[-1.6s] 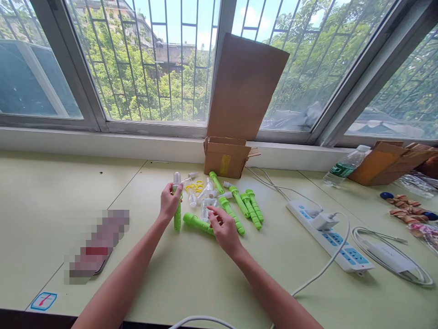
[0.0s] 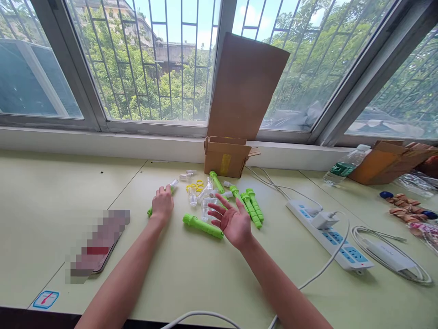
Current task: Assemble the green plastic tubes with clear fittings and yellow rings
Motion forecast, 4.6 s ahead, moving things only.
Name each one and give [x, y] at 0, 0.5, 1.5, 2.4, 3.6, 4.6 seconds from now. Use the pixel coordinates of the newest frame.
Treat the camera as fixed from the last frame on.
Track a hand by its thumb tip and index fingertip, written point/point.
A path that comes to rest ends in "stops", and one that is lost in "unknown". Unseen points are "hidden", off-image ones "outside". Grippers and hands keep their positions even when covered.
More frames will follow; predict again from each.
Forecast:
green tube with clear fitting: [162, 199] [165, 189] [169, 187] [170, 187] [165, 201] [165, 201]
left hand: [168, 196]/[170, 189] [168, 195]/[168, 188] [172, 194]/[170, 188] [177, 195]/[175, 187] [189, 201]/[197, 196] [193, 202]/[195, 197]
right hand: [236, 198]/[215, 194] [227, 203]/[214, 196] [222, 207]/[214, 199] [227, 201]/[213, 199] [205, 223]/[202, 215] [203, 231]/[200, 221]

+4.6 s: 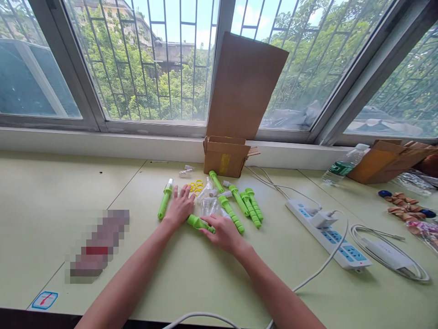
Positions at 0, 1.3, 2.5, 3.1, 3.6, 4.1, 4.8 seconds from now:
green ribbed plastic tube: [202, 225] [200, 228] [208, 213] [208, 213] [209, 213] [210, 212] [211, 217]
yellow ring: hidden [195, 196] [195, 199] [195, 198] [198, 198] [200, 198] [205, 203]
left hand: [192, 202]/[195, 197] [192, 198]/[195, 196] [194, 199]/[197, 199] [198, 198]/[199, 196] [200, 202]/[204, 196] [203, 202]/[204, 196] [207, 208]/[209, 202]
right hand: [202, 231]/[199, 220] [201, 236]/[198, 223] [209, 219]/[207, 205] [209, 219]/[207, 206] [210, 218]/[208, 204] [210, 217]/[209, 202] [208, 220]/[208, 199]

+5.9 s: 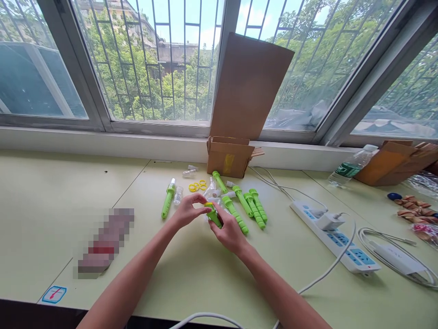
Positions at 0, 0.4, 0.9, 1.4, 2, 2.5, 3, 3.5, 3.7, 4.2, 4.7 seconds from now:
green ribbed plastic tube: [215, 218] [214, 218] [215, 218] [217, 217] [219, 227] [219, 227] [221, 227] [222, 226] [222, 225] [217, 216] [217, 217]
right hand: [212, 222]/[210, 201] [212, 223]/[210, 200] [211, 222]/[209, 200] [212, 220]/[212, 199] [211, 218]/[213, 199] [212, 217]/[214, 199] [214, 214]/[214, 198] [216, 213]/[213, 199] [216, 213]/[214, 199] [211, 219]/[211, 201] [211, 218]/[208, 203]

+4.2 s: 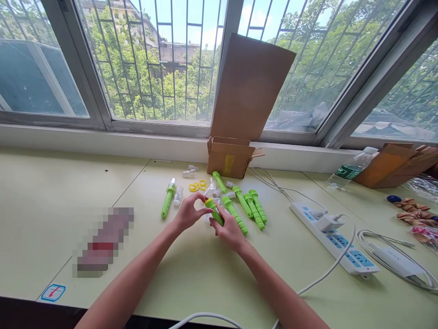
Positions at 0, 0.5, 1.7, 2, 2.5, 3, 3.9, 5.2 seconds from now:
right hand: [210, 219]/[211, 201] [211, 218]/[208, 203] [211, 214]/[212, 219] [212, 214]/[213, 221] [214, 214]/[213, 219] [210, 216]/[210, 210] [212, 216]/[213, 221] [211, 214]/[214, 224]

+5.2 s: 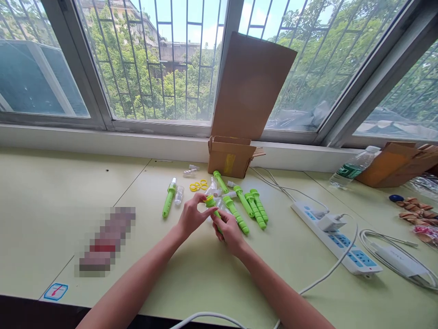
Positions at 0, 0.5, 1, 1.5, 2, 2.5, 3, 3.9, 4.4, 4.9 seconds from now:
right hand: [212, 214]/[215, 223] [213, 213]/[216, 223] [210, 216]/[212, 218] [211, 217]/[212, 222] [213, 216]/[216, 222] [212, 215]/[210, 211] [211, 215]/[214, 222] [212, 216]/[212, 213] [211, 217]/[214, 221] [213, 217]/[217, 223]

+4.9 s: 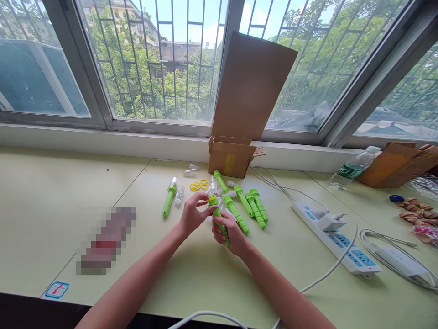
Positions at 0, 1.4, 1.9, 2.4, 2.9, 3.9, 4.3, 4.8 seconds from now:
right hand: [213, 217]/[217, 223] [211, 216]/[211, 220] [211, 216]/[209, 219] [211, 215]/[211, 219] [211, 216]/[214, 223] stops

